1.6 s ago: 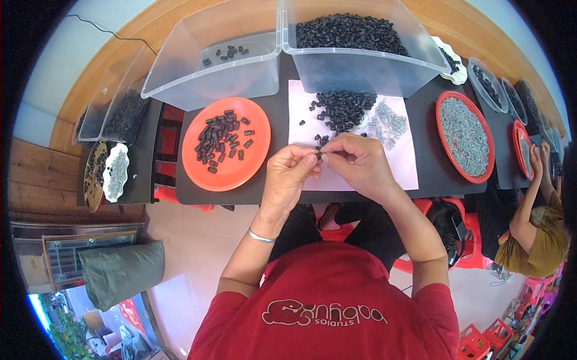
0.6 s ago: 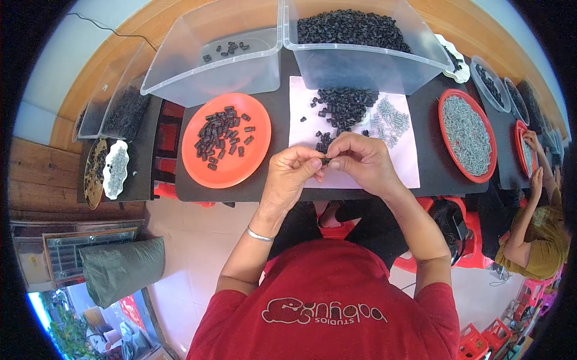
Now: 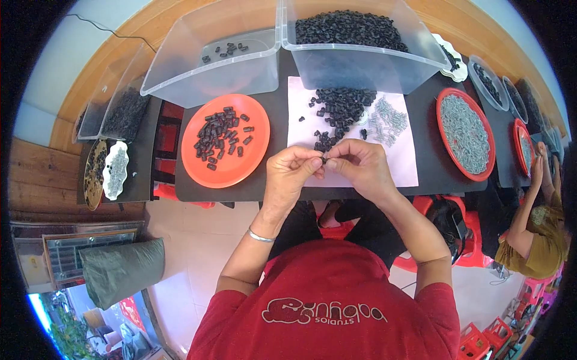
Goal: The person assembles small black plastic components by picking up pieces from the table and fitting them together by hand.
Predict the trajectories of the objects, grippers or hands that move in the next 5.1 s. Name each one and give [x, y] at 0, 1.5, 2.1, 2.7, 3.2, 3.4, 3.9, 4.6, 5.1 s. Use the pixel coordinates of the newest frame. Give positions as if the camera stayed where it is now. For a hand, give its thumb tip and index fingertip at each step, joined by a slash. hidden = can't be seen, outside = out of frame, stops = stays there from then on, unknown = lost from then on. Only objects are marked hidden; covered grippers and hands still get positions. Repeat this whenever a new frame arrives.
left hand: [318, 161]/[319, 157] [326, 167]/[314, 142] [320, 167]/[320, 147] [226, 130]/[217, 118] [329, 167]/[326, 150] [319, 161]/[319, 144] [307, 157]/[311, 142] [327, 174]/[321, 158] [321, 145]/[325, 138]
right hand: [328, 163]/[329, 161] [331, 174]/[320, 162] [359, 164]/[354, 150] [381, 163]/[378, 157] [378, 165]/[375, 156] [364, 165]/[361, 147] [361, 165]/[356, 148] [366, 174]/[346, 157] [381, 161]/[376, 148]

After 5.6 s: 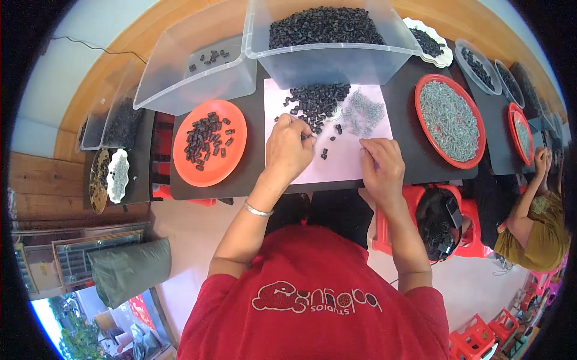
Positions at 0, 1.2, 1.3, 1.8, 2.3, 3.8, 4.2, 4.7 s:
small black plastic piece: [305, 137] [291, 149] [290, 148] [304, 153] [306, 153] [314, 149] [314, 149] [308, 151]
tiny metal spring: hidden hidden [345, 130] [303, 150] [306, 151] [320, 147] [318, 150] [313, 149]
left hand: [311, 140]/[305, 135] [285, 153]/[290, 142] [285, 153]/[289, 142] [298, 156]/[300, 144] [304, 157]/[303, 150] [320, 152]/[318, 146] [316, 154]/[317, 148] [306, 155]/[308, 144]
right hand: [368, 152]/[366, 144] [357, 134]/[350, 129] [359, 135]/[349, 129] [314, 150]/[309, 144] [315, 154]/[310, 150] [349, 144]/[347, 137] [324, 154]/[324, 147] [319, 151]/[318, 146]

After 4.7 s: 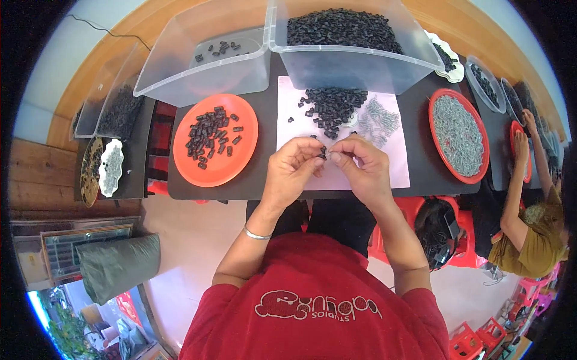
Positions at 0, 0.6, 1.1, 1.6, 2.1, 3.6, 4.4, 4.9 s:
small black plastic piece: [322, 156] [325, 181] [306, 162] [306, 161] [309, 162] [308, 161] hidden hidden
small black plastic piece: [340, 158] [340, 158] [340, 158] [339, 152] [313, 158] [310, 160] hidden hidden
left hand: [320, 160]/[323, 149] [319, 181]/[322, 176] [302, 165]/[304, 158] [303, 164]/[305, 157] [302, 164]/[306, 157] [303, 165]/[304, 159] [317, 176]/[316, 169] [319, 180]/[312, 151]
right hand: [335, 157]/[334, 152] [335, 182]/[338, 178] [356, 159]/[349, 152] [345, 155]/[340, 148] [320, 163]/[317, 153] [314, 164]/[313, 158] [322, 181]/[318, 168] [322, 187]/[309, 176]

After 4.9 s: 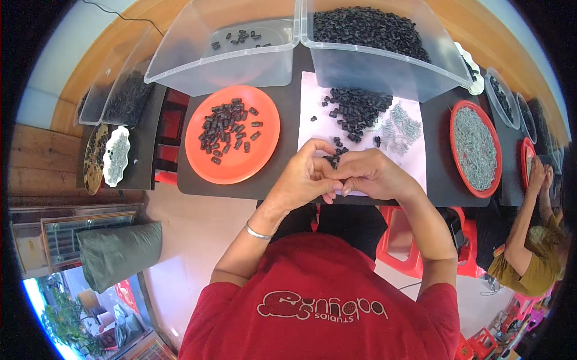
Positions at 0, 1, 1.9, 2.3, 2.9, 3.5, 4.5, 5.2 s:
small black plastic piece: hidden [334, 174] [331, 170] [330, 168] [330, 164] [324, 161] [325, 169] [331, 178]
left hand: [339, 184]/[334, 154] [332, 172]/[324, 141] [328, 167]/[323, 139] [326, 166]/[325, 139] [325, 161]/[322, 138] [318, 160]/[318, 137] [319, 169]/[320, 162] [327, 175]/[331, 170]
right hand: [342, 191]/[331, 179] [336, 185]/[330, 171] [331, 178]/[328, 161] [333, 175]/[329, 161] [332, 170]/[328, 157] [325, 172]/[318, 153] [335, 173]/[338, 166] [334, 186]/[320, 167]

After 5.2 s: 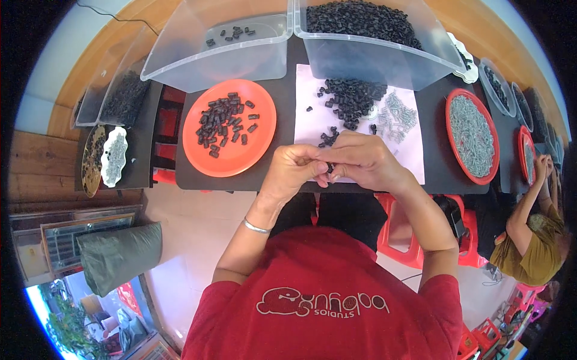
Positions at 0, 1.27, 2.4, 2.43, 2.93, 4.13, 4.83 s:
small black plastic piece: [329, 167] [320, 151] [306, 140] [305, 140] [309, 140] stops
small black plastic piece: [331, 168] [324, 152] [320, 141] [322, 137] [317, 133] [313, 138] [314, 139]
left hand: [325, 165]/[328, 160] [311, 149]/[315, 141] [296, 141]/[304, 134] [296, 140]/[304, 133] [300, 141]/[306, 135] stops
right hand: [333, 175]/[318, 156] [325, 162]/[331, 151] [326, 145]/[321, 137] [327, 142]/[322, 136] [322, 137]/[318, 128] [320, 140]/[318, 133] [321, 141]/[321, 135]

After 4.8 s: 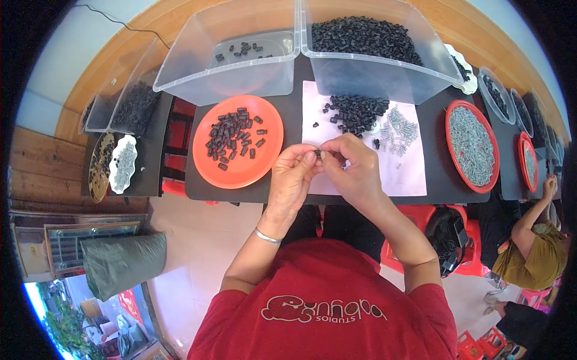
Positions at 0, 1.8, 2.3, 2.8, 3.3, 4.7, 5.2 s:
small black plastic piece: [317, 154] [324, 161] [324, 165] [320, 161] [317, 158] [323, 160] [334, 173]
small black plastic piece: [320, 153] [326, 162] [327, 168] [322, 164] [321, 159] [325, 159] hidden
left hand: [308, 154]/[312, 149] [316, 160]/[318, 155] [319, 161]/[319, 143] [312, 160]/[314, 143] [308, 157]/[314, 148] [318, 162]/[320, 157] [331, 172]/[331, 168]
right hand: [326, 155]/[326, 149] [331, 166]/[332, 160] [329, 175]/[316, 153] [328, 169]/[324, 157] [329, 162]/[325, 154] [331, 159]/[327, 155] [342, 174]/[334, 169]

